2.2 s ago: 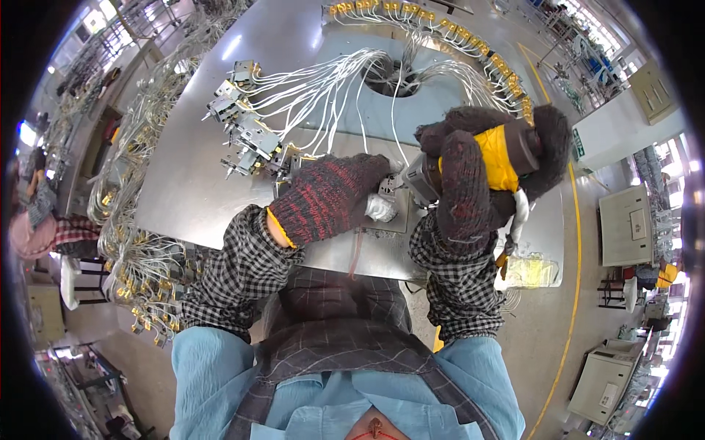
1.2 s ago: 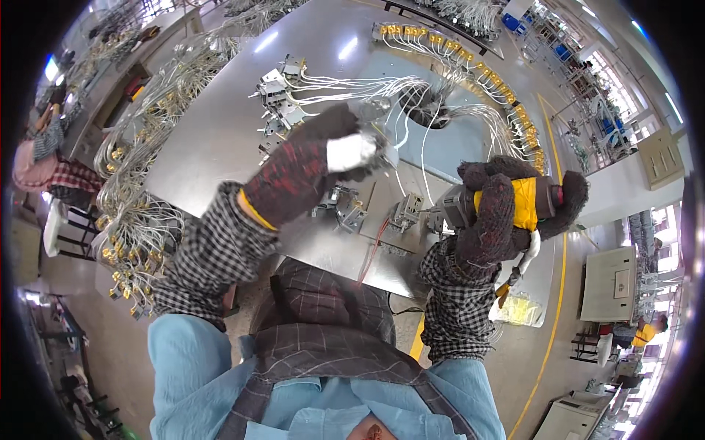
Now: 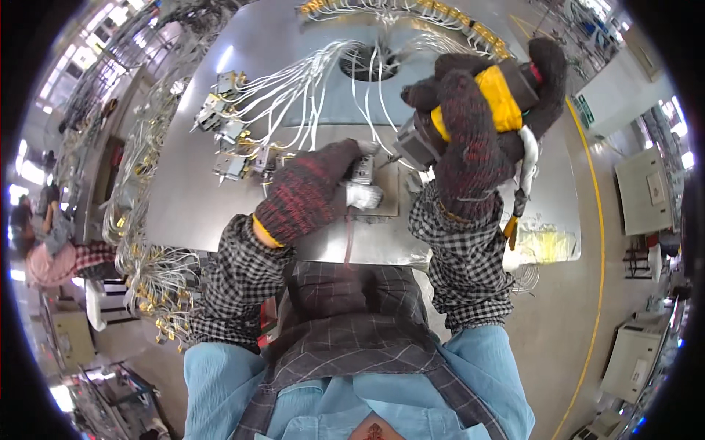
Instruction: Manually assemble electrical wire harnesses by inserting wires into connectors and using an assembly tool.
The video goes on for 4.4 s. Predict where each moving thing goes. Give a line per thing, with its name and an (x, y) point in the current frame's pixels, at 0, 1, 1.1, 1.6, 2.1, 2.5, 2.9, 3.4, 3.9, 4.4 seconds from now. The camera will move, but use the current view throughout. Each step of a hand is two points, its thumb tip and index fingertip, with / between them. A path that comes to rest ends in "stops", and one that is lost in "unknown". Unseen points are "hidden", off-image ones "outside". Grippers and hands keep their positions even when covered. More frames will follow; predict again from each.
electric screwdriver with yellow tape: (476, 110) (426, 109) (432, 111) (429, 112) (440, 106) (476, 109) (459, 114) (433, 119) (461, 115) (456, 117)
metal thermostat with white lead: hidden (300, 187) (300, 180) (302, 143) (320, 158) (353, 170) (362, 171) (369, 174) (367, 183) (381, 186)
left hand: (371, 193)/(366, 148) (324, 232)/(322, 157) (321, 228)/(324, 155) (289, 174)/(299, 121) (339, 187)/(327, 132) (367, 191)/(361, 143) (370, 199)/(365, 146) (369, 198)/(362, 149) (379, 209)/(370, 157) (384, 208)/(377, 158)
right hand: (462, 80)/(547, 47) (392, 92)/(481, 30) (396, 90)/(485, 32) (391, 92)/(477, 29) (412, 82)/(493, 33) (471, 77)/(553, 46) (432, 83)/(535, 44) (383, 104)/(475, 40) (413, 89)/(497, 52) (430, 87)/(546, 56)

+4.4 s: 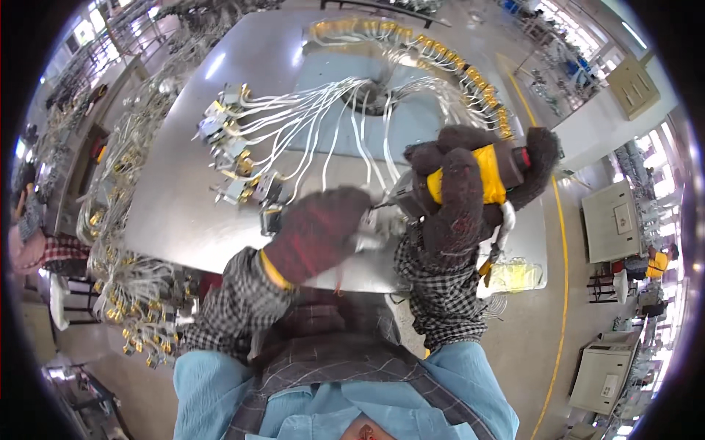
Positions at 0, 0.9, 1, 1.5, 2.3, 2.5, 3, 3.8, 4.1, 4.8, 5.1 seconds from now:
electric screwdriver with yellow tape: (468, 178) (460, 173) (458, 174) (449, 176) (497, 173) (467, 176) (446, 182) (448, 180) (448, 177) stops
metal thermostat with white lead: (374, 220) (372, 200) (365, 208) (365, 208) (399, 210) (379, 209) (387, 212) (377, 216) stops
metal thermostat with white lead: hidden hidden hidden (327, 239) (368, 212) (349, 206) (365, 209) (359, 210) stops
metal thermostat with white lead: hidden hidden hidden (274, 224) (274, 224) (274, 224) (274, 224) (274, 224) (274, 224) (306, 229) (297, 224)
metal thermostat with white lead: hidden hidden hidden (269, 189) (269, 189) (269, 189) (269, 189) (269, 189) (269, 189) (285, 190) (290, 191)
metal thermostat with white lead: (235, 190) (235, 190) (235, 190) (235, 190) (235, 190) (235, 190) (235, 190) (236, 192) (263, 169) (257, 191) (255, 199)
left hand: (377, 241)/(375, 195) (376, 235)/(367, 189) (371, 238)/(362, 184) (326, 262)/(337, 222) (378, 244)/(371, 183) (366, 238)/(355, 187) (379, 241)/(370, 188) (251, 206)/(238, 161) (242, 172)/(250, 141) (306, 211)/(301, 164) (290, 203)/(297, 161)
right hand: (458, 155)/(544, 133) (439, 152)/(512, 119) (437, 149)/(509, 118) (429, 155)/(502, 121) (502, 148)/(559, 128) (475, 150)/(538, 125) (427, 156)/(517, 122) (422, 154)/(519, 116) (416, 150)/(509, 112) (428, 144)/(512, 112) (417, 152)/(509, 113)

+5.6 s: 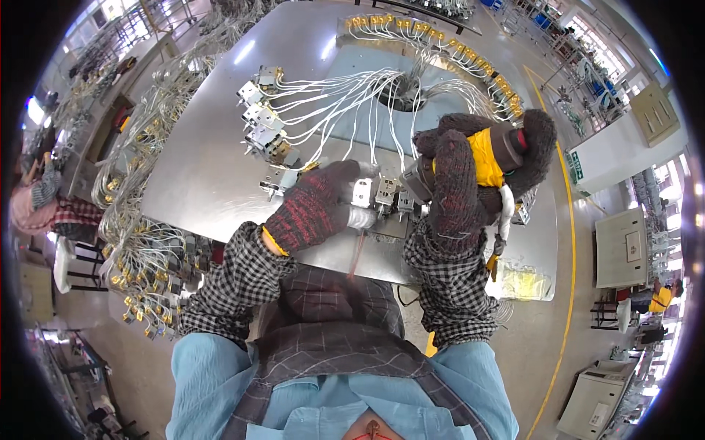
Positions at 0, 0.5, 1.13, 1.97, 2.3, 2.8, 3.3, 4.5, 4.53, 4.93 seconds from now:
electric screwdriver with yellow tape: (471, 161) (493, 167) (481, 173) (480, 179) (478, 177) (478, 176) (479, 171) (497, 166) (493, 168) (475, 167)
metal thermostat with white lead: (361, 192) (382, 191) (389, 197) (390, 198) (389, 198) (389, 198) hidden (419, 204) (414, 207) (414, 207)
metal thermostat with white lead: hidden hidden hidden hidden (329, 214) (329, 214) (371, 218) (391, 193) (392, 196) (387, 196)
left hand: (373, 223)/(373, 171) (391, 217)/(387, 176) (390, 216)/(392, 179) (385, 215)/(393, 178) (305, 172)/(314, 118) (297, 174)/(299, 136) (371, 248)/(372, 192) (398, 222)/(392, 173) (397, 223)/(391, 175) (375, 228)/(382, 159)
right hand: (453, 135)/(538, 111) (492, 142)/(562, 124) (475, 143)/(560, 130) (481, 153)/(570, 142) (463, 151)/(558, 135) (454, 149)/(539, 127) (457, 147)/(544, 124) (506, 148)/(561, 127) (500, 147)/(560, 127) (446, 144)/(531, 117)

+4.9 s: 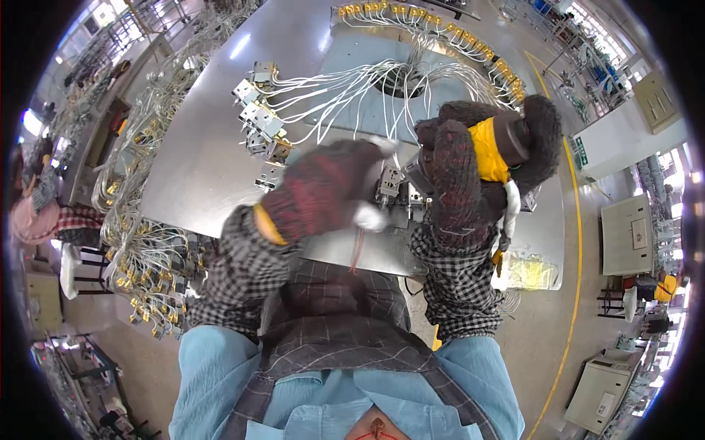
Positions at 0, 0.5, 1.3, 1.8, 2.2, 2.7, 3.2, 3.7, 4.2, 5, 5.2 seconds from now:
electric screwdriver with yellow tape: (476, 152) (465, 140) (471, 131) (450, 216) (512, 185) (532, 120) (479, 142) (471, 147) (471, 143) (488, 139) (472, 141)
metal thermostat with white lead: (389, 185) (389, 185) (389, 185) (389, 185) (438, 212) (415, 199) hidden hidden hidden hidden hidden
metal thermostat with white lead: (317, 175) (317, 175) (341, 192) (321, 203) (318, 193) (375, 180) (385, 181) (406, 200) stops
metal thermostat with white lead: hidden hidden hidden hidden hidden hidden hidden (335, 201) (341, 177) (382, 177) (383, 177)
left hand: (375, 218)/(379, 146) (276, 184)/(289, 146) (347, 213)/(348, 164) (324, 233)/(334, 181) (320, 227)/(332, 166) (388, 217)/(393, 159) (394, 210)/(384, 165) (334, 219)/(337, 165) (359, 203)/(351, 148) (392, 206)/(388, 155) (387, 207)/(389, 160)
right hand: (444, 128)/(535, 97) (425, 130)/(496, 88) (456, 114)/(512, 90) (458, 195)/(486, 179) (523, 161)/(519, 160) (555, 100)/(586, 91) (468, 119)/(551, 92) (458, 117)/(546, 91) (508, 112)/(588, 101) (491, 109)/(571, 94) (473, 115)/(546, 89)

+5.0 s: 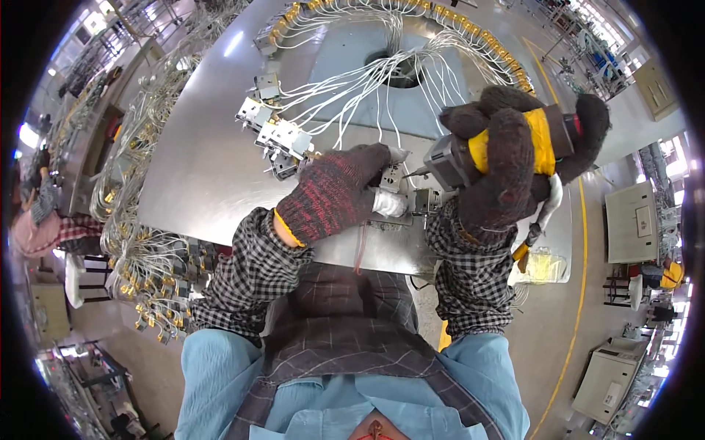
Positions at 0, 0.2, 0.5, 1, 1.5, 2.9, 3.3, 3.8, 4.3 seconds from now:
electric screwdriver with yellow tape: (504, 145) (488, 146) (482, 153) (482, 155) (481, 154) (495, 146) (484, 162) (484, 158) (484, 156)
metal thermostat with white lead: hidden hidden hidden (337, 174) (344, 135) (392, 177) (389, 185) stops
metal thermostat with white lead: hidden hidden hidden hidden hidden (289, 146) (299, 150) (311, 155) (341, 143)
left hand: (402, 208)/(396, 155) (396, 209)/(397, 159) (380, 201)/(364, 121) (347, 191)/(349, 143) (360, 165)/(345, 107) (398, 207)/(394, 158) (321, 177)/(341, 121) (312, 176)/(322, 138) (332, 151)/(338, 114)
right hand: (511, 116)/(588, 98) (492, 121)/(562, 92) (444, 126)/(555, 85) (462, 133)/(560, 94) (459, 115)/(549, 81) (515, 122)/(562, 89) (449, 135)/(566, 92) (451, 134)/(555, 98) (443, 126)/(565, 90)

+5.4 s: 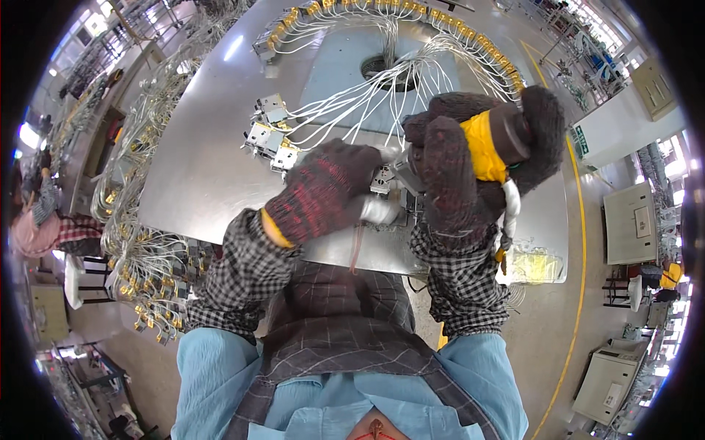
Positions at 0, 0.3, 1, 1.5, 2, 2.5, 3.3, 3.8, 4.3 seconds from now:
electric screwdriver with yellow tape: (471, 148) (472, 145) (497, 140) (482, 143) (483, 151) (479, 148) (500, 139) (486, 142) (497, 192)
metal thermostat with white lead: (382, 179) (382, 182) (405, 193) (411, 198) (411, 198) (411, 198) (427, 198) (426, 199) hidden
metal thermostat with white lead: (333, 184) (334, 185) (379, 181) (387, 180) (386, 184) (386, 184) (405, 193) (406, 193) hidden
metal thermostat with white lead: hidden hidden (281, 153) (281, 153) (333, 177) (327, 155) (369, 181) (385, 184) (397, 226)
left hand: (379, 215)/(379, 160) (333, 206)/(351, 160) (394, 212)/(386, 156) (390, 214)/(384, 158) (332, 197)/(343, 157) (339, 177)/(336, 141) (383, 221)/(385, 155) (389, 215)/(387, 161) (310, 142)/(321, 106)
right hand: (449, 122)/(544, 88) (440, 108)/(532, 82) (489, 109)/(566, 87) (441, 115)/(536, 80) (451, 128)/(552, 92) (443, 125)/(538, 90) (498, 110)/(565, 87) (479, 116)/(550, 88) (495, 180)/(534, 135)

